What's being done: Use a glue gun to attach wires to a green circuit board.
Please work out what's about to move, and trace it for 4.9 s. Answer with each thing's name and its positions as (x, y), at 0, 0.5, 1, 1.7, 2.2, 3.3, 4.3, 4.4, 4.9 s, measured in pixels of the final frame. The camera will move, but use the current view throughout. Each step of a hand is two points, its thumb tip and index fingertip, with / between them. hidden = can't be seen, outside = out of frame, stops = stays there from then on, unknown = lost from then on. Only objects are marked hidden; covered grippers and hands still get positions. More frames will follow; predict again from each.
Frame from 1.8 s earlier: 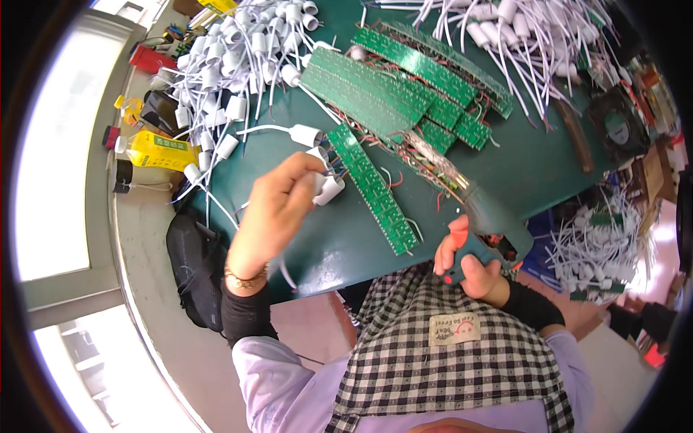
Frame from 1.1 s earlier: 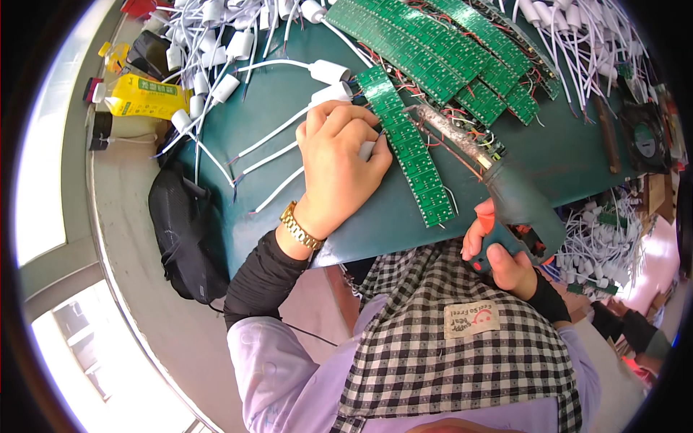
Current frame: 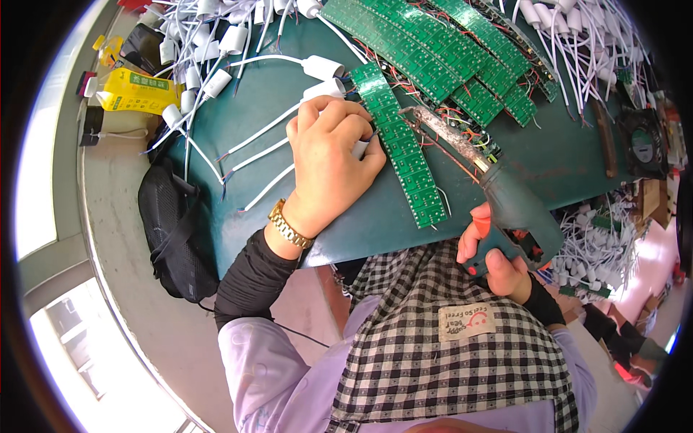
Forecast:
teal soldering gun with orange trigger: (518, 211) (521, 205) (514, 213) (486, 228) (500, 217) (541, 191) (556, 183) (554, 182) (550, 188)
white lamp socket with cable: (360, 148) (356, 150) (364, 152) (359, 152) (362, 149) (367, 151) (365, 107) stops
white lamp socket with cable: (218, 82) (218, 82) (218, 82) (218, 82) (218, 82) (218, 82) hidden hidden (154, 105)
left hand: (370, 138)/(367, 138) (366, 140)/(366, 137) (363, 141)/(366, 139) (368, 141)/(368, 139) (370, 140)/(369, 138) (367, 151)/(368, 138) (231, 79)/(227, 69) (226, 76)/(226, 65) (241, 69)/(234, 60)
right hand: (491, 256)/(474, 206) (498, 252)/(479, 207) (488, 261)/(474, 212) (461, 265)/(459, 249) (470, 268)/(460, 221) (515, 235)/(494, 190) (537, 223)/(514, 179) (536, 224)/(512, 178) (531, 227)/(508, 183)

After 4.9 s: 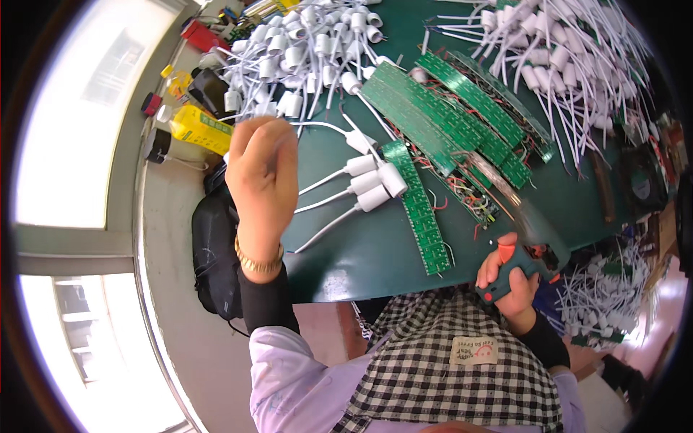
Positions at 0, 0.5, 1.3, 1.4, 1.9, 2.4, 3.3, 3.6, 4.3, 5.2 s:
teal soldering gun with orange trigger: (537, 238) (534, 236) (548, 249) (558, 252) (563, 241) (573, 224) (580, 218) (574, 215) (567, 243) (498, 284)
white lamp socket with cable: (232, 157) (394, 230) hidden hidden hidden hidden hidden hidden hidden hidden
white lamp socket with cable: hidden hidden hidden hidden hidden hidden (349, 166) (397, 221) (379, 218) (379, 213)
left hand: (298, 144)/(293, 136) (406, 226)/(406, 222) unknown
right hand: (519, 272)/(503, 237) (512, 269)/(496, 235) (526, 271)/(522, 241) (533, 273)/(529, 243) (546, 266)/(537, 232) (559, 245)/(544, 212) (564, 242)/(550, 210) (560, 243)/(542, 206) (535, 278)/(530, 235) (468, 316)/(466, 282)

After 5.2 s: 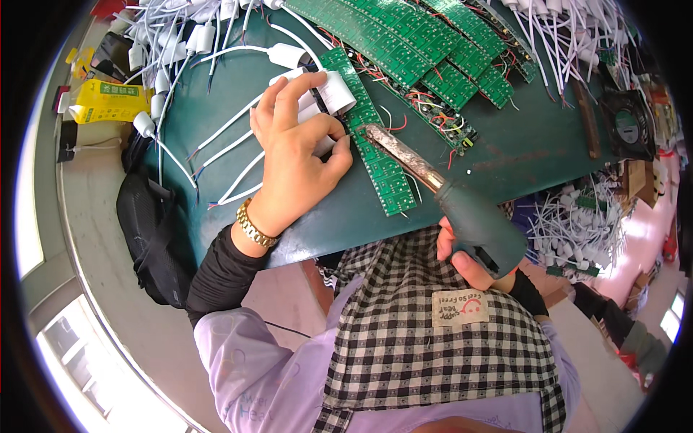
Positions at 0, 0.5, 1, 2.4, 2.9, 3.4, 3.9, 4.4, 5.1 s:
teal soldering gun with orange trigger: (480, 222) (475, 218) (505, 214) (480, 218) (480, 213) (518, 199) (560, 165) (548, 165) (554, 175)
white lamp socket with cable: (144, 123) (144, 123) (144, 123) (144, 123) (144, 123) (144, 123) (140, 124) (134, 125) (356, 171)
right hand: (448, 260)/(441, 220) (445, 259)/(439, 232) (481, 258)/(462, 205) (457, 262)/(441, 213) (453, 257)/(438, 216) (491, 245)/(472, 192) (542, 200)/(517, 151) (535, 192)/(513, 153) (529, 205)/(510, 159)

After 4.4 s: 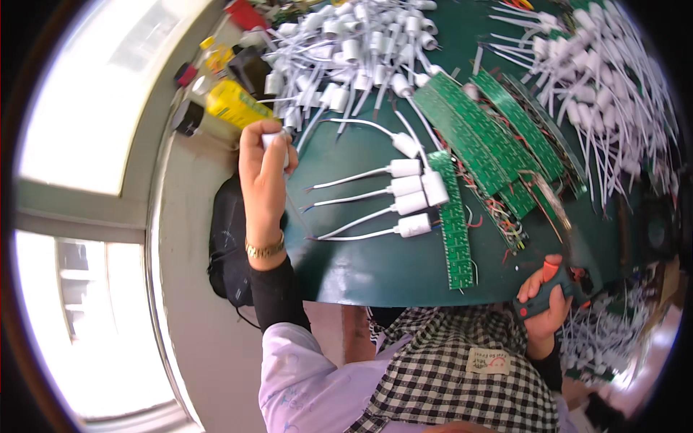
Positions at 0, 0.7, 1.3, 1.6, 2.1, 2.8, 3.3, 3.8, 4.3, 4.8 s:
teal soldering gun with orange trigger: (577, 265) (579, 273) (571, 283) (554, 303) (514, 316) (532, 311) (531, 314) (523, 312) (551, 299) (594, 256)
white lamp socket with cable: (275, 145) (435, 247) (422, 240) (418, 238) (417, 238) (422, 239) (421, 241) (424, 240) (427, 239) (423, 229)
left hand: (283, 138)/(281, 125) (434, 262)/(442, 253) (426, 235)/(430, 232) (428, 234)/(430, 229) (428, 235)/(431, 233) (430, 235)/(432, 234) (429, 238)/(433, 234) (429, 236)/(433, 233) (434, 235)/(435, 235) (415, 256)/(423, 235)
right hand: (562, 286)/(553, 254) (555, 295)/(549, 259) (541, 304)/(540, 271) (524, 326)/(528, 286) (487, 341)/(488, 309) (502, 338)/(499, 300) (502, 341)/(501, 302) (495, 344)/(492, 318) (524, 328)/(520, 290) (574, 280)/(562, 242)

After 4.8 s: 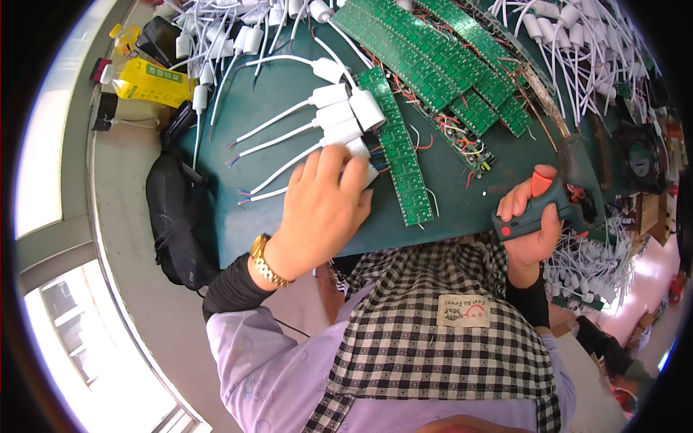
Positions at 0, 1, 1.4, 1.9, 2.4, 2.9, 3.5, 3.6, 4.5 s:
teal soldering gun with orange trigger: (577, 182) (573, 187) (573, 185) (570, 187) (569, 190) (569, 193) (572, 193) (572, 194) (506, 256)
white lamp socket with cable: hidden (232, 30) (214, 60) (189, 65) (155, 87) (146, 106) (355, 197) (359, 196) (364, 192)
left hand: (359, 195)/(362, 169) (235, 35)/(220, 31) (220, 61)/(217, 58) (194, 65)/(192, 64) (152, 91)/(157, 81) (131, 109)/(139, 82) (371, 200)/(368, 181) (372, 199)/(372, 187) (371, 186)/(370, 185)

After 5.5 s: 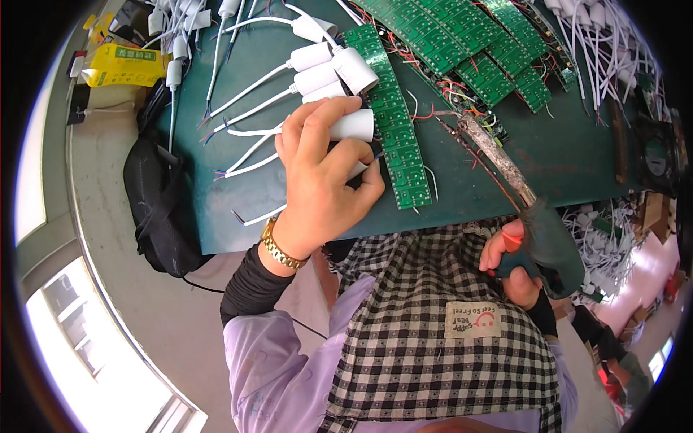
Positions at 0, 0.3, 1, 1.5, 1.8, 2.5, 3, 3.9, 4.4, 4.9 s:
teal soldering gun with orange trigger: (550, 240) (540, 249) (529, 248) (519, 246) (541, 242) (604, 154) (605, 161) (603, 180) (602, 185) (568, 211)
white lamp socket with cable: (356, 170) (354, 174) (364, 177) (368, 174) (368, 171) (347, 149) stops
white lamp socket with cable: (230, 6) (230, 6) (230, 6) (230, 6) (230, 6) (230, 6) (230, 6) (188, 27) (361, 194) (368, 194)
left hand: (364, 164)/(364, 161) (364, 168)/(362, 163) (362, 169)/(366, 165) (368, 166)/(368, 164) (367, 164)/(366, 163) (345, 197)/(351, 182) (354, 147)/(383, 125) (192, 13)/(189, 2) (376, 183)/(379, 174) (380, 187)/(378, 175)
right hand: (518, 276)/(508, 220) (508, 286)/(497, 232) (494, 286)/(485, 237) (489, 282)/(483, 249) (511, 278)/(497, 225) (590, 186)/(561, 137) (590, 187)/(563, 138) (577, 211)/(560, 154) (573, 221)/(554, 160) (537, 252)/(522, 196)

